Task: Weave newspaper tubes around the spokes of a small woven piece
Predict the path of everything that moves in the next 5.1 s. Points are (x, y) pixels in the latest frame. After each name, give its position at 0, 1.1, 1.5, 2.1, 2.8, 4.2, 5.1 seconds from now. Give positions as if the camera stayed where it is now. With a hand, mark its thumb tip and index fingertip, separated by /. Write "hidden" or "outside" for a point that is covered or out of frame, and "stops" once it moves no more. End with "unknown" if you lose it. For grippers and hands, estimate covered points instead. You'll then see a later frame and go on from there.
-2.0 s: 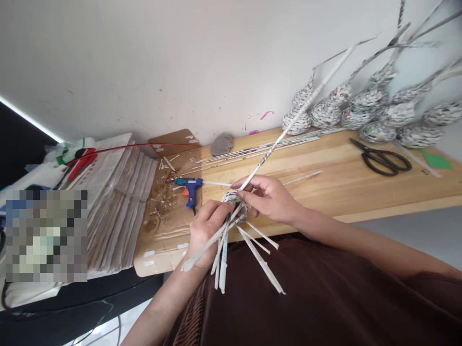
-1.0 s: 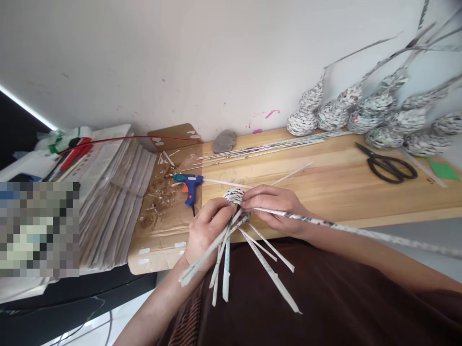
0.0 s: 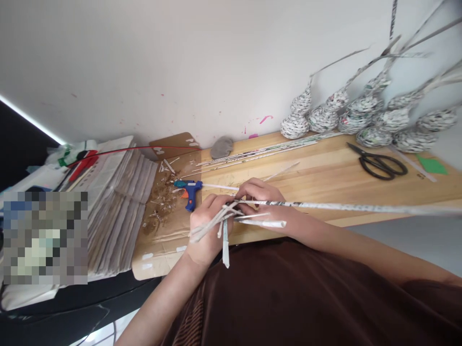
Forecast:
left hand: (228, 208)/(235, 202) (225, 204)/(231, 204) (227, 204)/(234, 203) (229, 206)/(235, 199) (231, 206)/(237, 205) (236, 211)/(242, 210) (229, 205)/(235, 206)
right hand: (243, 204)/(238, 202) (229, 184)/(230, 183) (238, 204)/(238, 199) (241, 206)/(243, 208) (242, 206)/(246, 210) (238, 200)/(240, 204) (241, 205)/(246, 201)

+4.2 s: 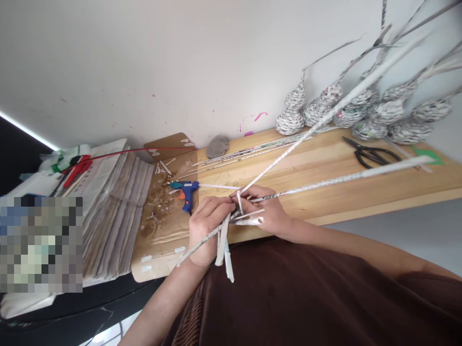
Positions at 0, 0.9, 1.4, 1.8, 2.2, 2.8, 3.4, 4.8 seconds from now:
left hand: (230, 210)/(237, 209) (224, 205)/(230, 205) (224, 203)/(229, 201) (224, 205)/(230, 204) (224, 203)/(230, 204) (224, 203)/(230, 208) (230, 206)/(232, 210) (223, 215)/(230, 219)
right hand: (232, 199)/(234, 203) (236, 204)/(241, 200) (238, 201)/(232, 203) (238, 209)/(235, 211) (241, 202)/(237, 204) (230, 200)/(240, 201) (238, 210)/(236, 200) (234, 207)/(237, 210)

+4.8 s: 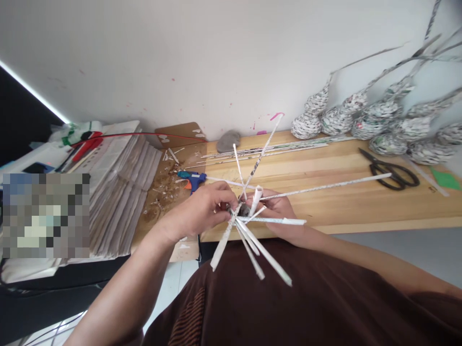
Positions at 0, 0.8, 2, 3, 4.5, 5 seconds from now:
left hand: (232, 211)/(239, 215) (238, 207)/(239, 208) (241, 214)/(247, 214) (234, 204)/(237, 208) (237, 209)/(246, 209) (233, 208)/(240, 207)
right hand: (246, 204)/(247, 207) (248, 205)/(243, 208) (242, 203)/(246, 208) (246, 211)/(241, 200) stops

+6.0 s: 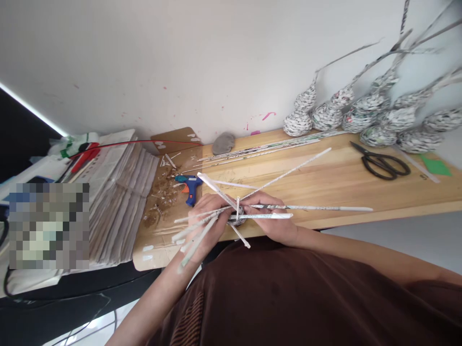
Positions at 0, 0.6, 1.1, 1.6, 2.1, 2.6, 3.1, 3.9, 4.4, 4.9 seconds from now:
right hand: (244, 209)/(240, 208) (241, 201)/(242, 205) (239, 205)/(240, 204) (245, 219)/(239, 211) (242, 204)/(249, 209) (244, 211)/(238, 211) (243, 208)/(247, 197) (237, 236)/(238, 202) (243, 213)/(241, 204) (246, 211)/(240, 207)

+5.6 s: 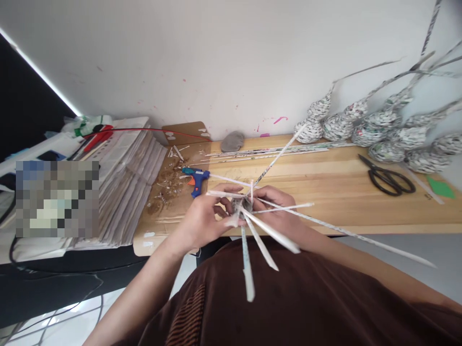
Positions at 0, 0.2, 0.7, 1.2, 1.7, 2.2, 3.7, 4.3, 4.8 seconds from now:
small woven newspaper piece with spokes: (244, 208) (241, 210) (242, 213) (243, 215) (244, 215) (241, 216) (241, 219) (241, 221) (242, 222)
left hand: (242, 220)/(242, 193) (227, 201)/(231, 193) (244, 218)/(253, 215) (238, 214)/(241, 221) (242, 221)/(243, 222) (231, 210)/(235, 208) (235, 218)/(238, 221) (234, 208)/(240, 205) (238, 212)/(242, 214)
right hand: (250, 199)/(248, 200) (252, 197)/(250, 197) (251, 201)/(250, 200) (249, 200)/(248, 202) (249, 203)/(246, 205) (248, 204)/(246, 205) (248, 205)/(245, 208) (243, 209)/(241, 210) (247, 211)/(245, 211)

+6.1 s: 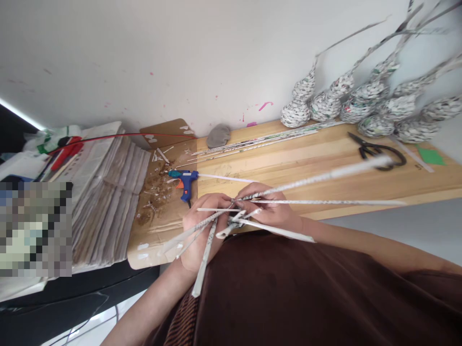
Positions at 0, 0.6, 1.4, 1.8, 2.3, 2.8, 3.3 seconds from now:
left hand: (230, 207)/(232, 208) (228, 205)/(233, 207) (229, 203)/(234, 205) (229, 205)/(236, 206) (232, 209)/(240, 204) (234, 207)/(238, 205) (235, 207)/(242, 207)
right hand: (238, 204)/(238, 203) (247, 208)/(238, 209) (242, 204)/(239, 206) (242, 195)/(251, 192) (246, 204)/(243, 198) (247, 219)/(236, 204) (246, 215)/(236, 206)

